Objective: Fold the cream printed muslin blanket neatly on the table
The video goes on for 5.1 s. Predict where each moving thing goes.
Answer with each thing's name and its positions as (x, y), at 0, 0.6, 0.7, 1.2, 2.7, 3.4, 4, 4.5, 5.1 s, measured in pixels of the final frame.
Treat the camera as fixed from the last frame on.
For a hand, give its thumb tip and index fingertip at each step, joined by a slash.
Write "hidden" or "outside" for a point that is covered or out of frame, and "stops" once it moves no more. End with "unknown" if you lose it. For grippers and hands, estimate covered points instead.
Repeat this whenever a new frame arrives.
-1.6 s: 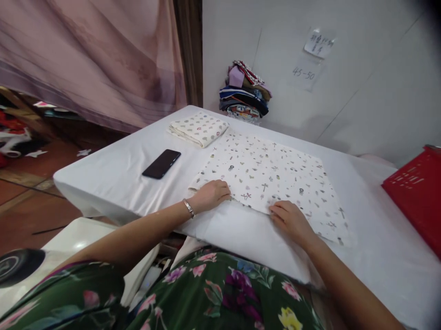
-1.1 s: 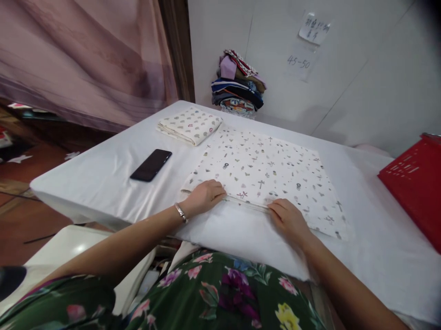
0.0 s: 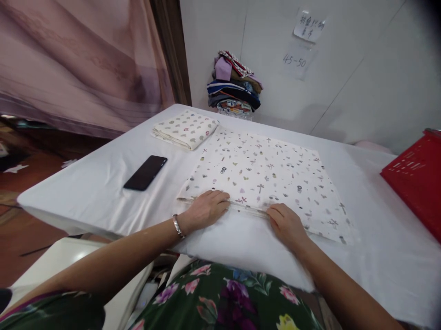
left hand: (226, 208)/(227, 207) (227, 203)/(229, 203) (227, 203)/(230, 203) (225, 201)/(230, 200) (229, 208)/(231, 205) (228, 206)/(229, 204) (235, 207)/(237, 205) (231, 207)/(232, 210) (240, 212)/(242, 211)
right hand: (272, 215)/(266, 215) (266, 217)/(263, 214) (268, 216)/(263, 213) (273, 211)/(265, 206) (271, 213)/(263, 209) (268, 214)/(266, 216) (267, 214)/(265, 216) (263, 216)/(263, 216) (266, 217)/(262, 218)

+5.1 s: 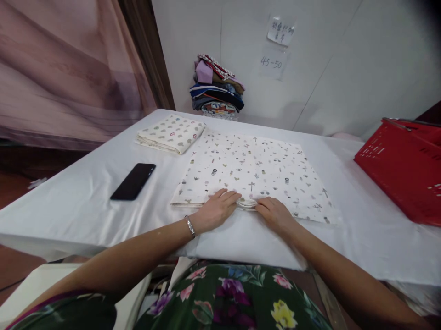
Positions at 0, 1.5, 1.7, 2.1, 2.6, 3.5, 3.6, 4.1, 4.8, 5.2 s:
cream printed muslin blanket: (253, 171) (252, 171) (251, 171) (245, 169) (238, 168) (235, 166) stops
left hand: (235, 208)/(236, 207) (234, 213)/(243, 206) (234, 212)/(240, 208) (233, 208)/(236, 208) (236, 206)/(242, 205) (240, 205)/(244, 200) stops
right hand: (259, 210)/(256, 211) (251, 211)/(247, 206) (251, 211)/(247, 210) (248, 210)/(246, 208) (259, 208)/(254, 201) (342, 224)/(334, 215) (340, 222)/(331, 215) (339, 218)/(331, 214) (337, 221)/(329, 216) (337, 221)/(329, 214)

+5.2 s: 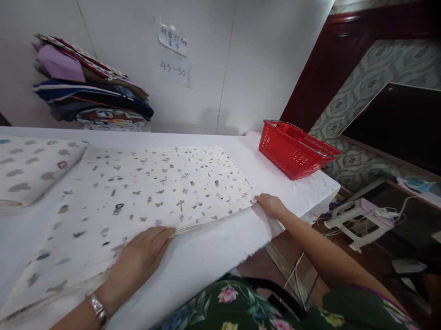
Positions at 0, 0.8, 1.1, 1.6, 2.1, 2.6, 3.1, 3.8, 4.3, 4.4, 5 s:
cream printed muslin blanket: (152, 192) (153, 193) (153, 192) (153, 193) (155, 192) (155, 191) (157, 192) stops
left hand: (167, 240)/(173, 231) (167, 238)/(173, 229) (164, 240)/(175, 229) (164, 239)/(177, 231) (171, 226)/(177, 220) (167, 231)/(180, 222) (191, 235)/(194, 227) (214, 216)/(211, 220) (212, 213)/(209, 222) stops
right hand: (260, 203)/(255, 199) (259, 203)/(255, 202) (267, 200)/(261, 198) (264, 205)/(257, 200) (260, 201)/(253, 197) (260, 200)/(255, 197) (258, 207)/(252, 205) (244, 209)/(238, 207) stops

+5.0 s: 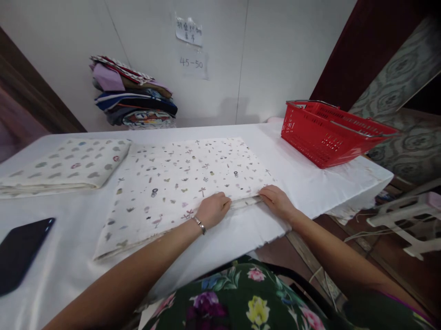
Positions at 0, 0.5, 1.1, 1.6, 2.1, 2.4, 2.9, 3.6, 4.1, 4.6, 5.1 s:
left hand: (229, 202)/(228, 209) (226, 203)/(227, 206) (230, 209)/(228, 211) (226, 203)/(225, 206) (224, 203)/(226, 204) (226, 209)/(229, 210) (225, 205)/(227, 208) (226, 204)/(229, 204) (225, 205)/(231, 206) (225, 198)/(232, 197) (227, 206)/(231, 207)
right hand: (261, 196)/(257, 195) (261, 196)/(256, 195) (263, 201)/(256, 199) (265, 200)/(257, 197) (264, 197)/(259, 197) (264, 195)/(259, 196) (266, 198)/(259, 195) (267, 197)/(260, 199) (268, 198)/(260, 198) (273, 184)/(268, 182) (274, 194)/(268, 192)

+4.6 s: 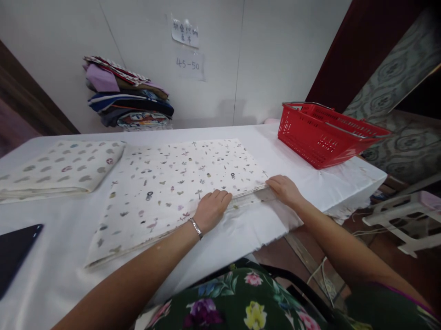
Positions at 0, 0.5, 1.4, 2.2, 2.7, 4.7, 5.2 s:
cream printed muslin blanket: (179, 182) (178, 182) (180, 185) (182, 184) (189, 184) (193, 191) (193, 191)
left hand: (222, 201)/(229, 199) (225, 209)/(228, 210) (226, 209)/(231, 210) (229, 218)/(233, 217) (232, 221)/(232, 220) unknown
right hand: (271, 185)/(265, 184) (271, 195)/(265, 194) (283, 195)/(272, 192) (254, 205)/(248, 190) (247, 195)/(244, 185) (213, 148)/(216, 143) (192, 152)/(196, 146)

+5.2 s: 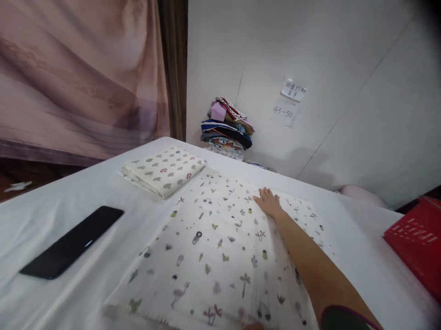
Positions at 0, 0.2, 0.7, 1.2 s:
cream printed muslin blanket: (236, 240) (238, 241) (246, 244) (254, 263)

